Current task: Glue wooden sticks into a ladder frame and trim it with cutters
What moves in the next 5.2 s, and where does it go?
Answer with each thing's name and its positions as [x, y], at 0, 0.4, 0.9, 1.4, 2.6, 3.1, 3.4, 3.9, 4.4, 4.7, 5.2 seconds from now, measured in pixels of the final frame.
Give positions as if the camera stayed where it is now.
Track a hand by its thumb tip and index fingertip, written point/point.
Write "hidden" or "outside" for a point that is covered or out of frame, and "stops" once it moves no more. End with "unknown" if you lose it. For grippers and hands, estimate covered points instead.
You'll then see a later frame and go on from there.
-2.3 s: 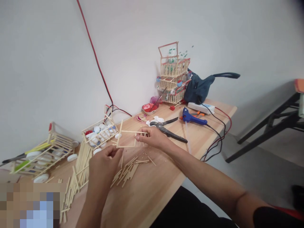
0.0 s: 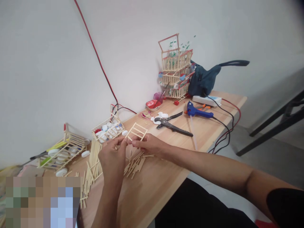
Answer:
left hand: [125, 139]/[127, 139] [126, 139]/[127, 137] [126, 139]/[126, 136] [126, 140]/[126, 140] [120, 139]/[119, 139] [122, 139]/[121, 139] [122, 138]/[120, 137] [122, 138]/[119, 135] [124, 138]/[105, 128] [126, 139]/[108, 126] [127, 138]/[119, 129]
right hand: [131, 143]/[131, 145] [133, 141]/[135, 144] [133, 143]/[134, 145] [133, 142]/[131, 144] [133, 142]/[132, 140] [135, 136]/[137, 140] [136, 136]/[137, 140] [136, 137]/[137, 140] [136, 137]/[137, 139] [135, 135]/[134, 138] [135, 136]/[134, 137]

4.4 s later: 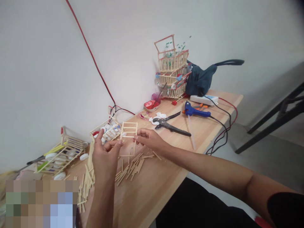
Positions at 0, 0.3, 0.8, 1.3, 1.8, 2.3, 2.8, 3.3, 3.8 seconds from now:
wooden stick ladder frame: [128, 139] [131, 140] [132, 139] [132, 139] [132, 139] [132, 139] [132, 139] [132, 140] [134, 144]
short wooden stick: [128, 137] [130, 137] [131, 137] [131, 137] [131, 136] [131, 138] [132, 138] [133, 139] [134, 140]
left hand: [122, 140]/[103, 130] [124, 141]/[105, 128] [125, 140]/[117, 131] [124, 140]/[118, 132] [123, 141]/[117, 132] [123, 141]/[118, 134] [126, 140]/[122, 132] [132, 142]/[132, 140] [132, 142]/[131, 142]

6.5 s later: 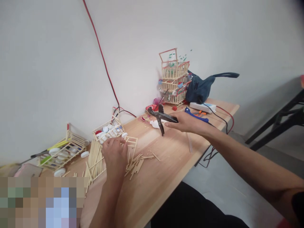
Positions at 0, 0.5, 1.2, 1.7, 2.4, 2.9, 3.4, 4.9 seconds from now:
wooden stick ladder frame: [131, 149] [132, 149] [131, 148] [129, 149] [131, 149] [131, 150] [130, 149] [130, 157]
black metal cutters: [161, 117] [154, 122] [148, 121] [136, 135] [136, 137] [136, 137] [137, 139] [137, 140]
right hand: [165, 124]/[166, 124] [155, 129]/[150, 122] [149, 131]/[147, 128] [143, 142]/[143, 135] [140, 147]/[144, 139] [140, 148]/[145, 140] [137, 149]/[148, 150] [136, 150]/[145, 153]

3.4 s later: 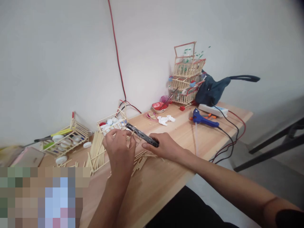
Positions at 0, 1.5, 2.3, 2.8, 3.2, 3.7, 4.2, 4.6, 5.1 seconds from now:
wooden stick ladder frame: [135, 145] [135, 153] [136, 149] [136, 150] [136, 150] [135, 147] [136, 146] stops
right hand: [142, 146]/[152, 148] [141, 146]/[150, 151] [141, 146]/[151, 151] [141, 145]/[152, 152] [141, 144]/[151, 151] [143, 142]/[150, 150] [141, 143]/[152, 149] [142, 144]/[153, 149] [143, 139]/[153, 146]

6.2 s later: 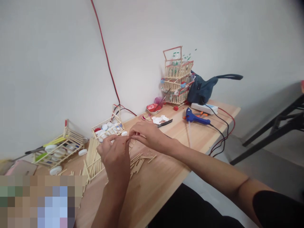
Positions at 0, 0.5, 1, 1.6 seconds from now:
wooden stick ladder frame: [130, 143] [123, 141] [130, 133] [127, 138]
short wooden stick: hidden [132, 132] [138, 125] [136, 131]
left hand: [130, 139]/[129, 138] [96, 139]/[101, 142] unknown
right hand: [130, 137]/[131, 139] [139, 131]/[138, 133] [143, 125]/[143, 126] [143, 131]/[143, 133]

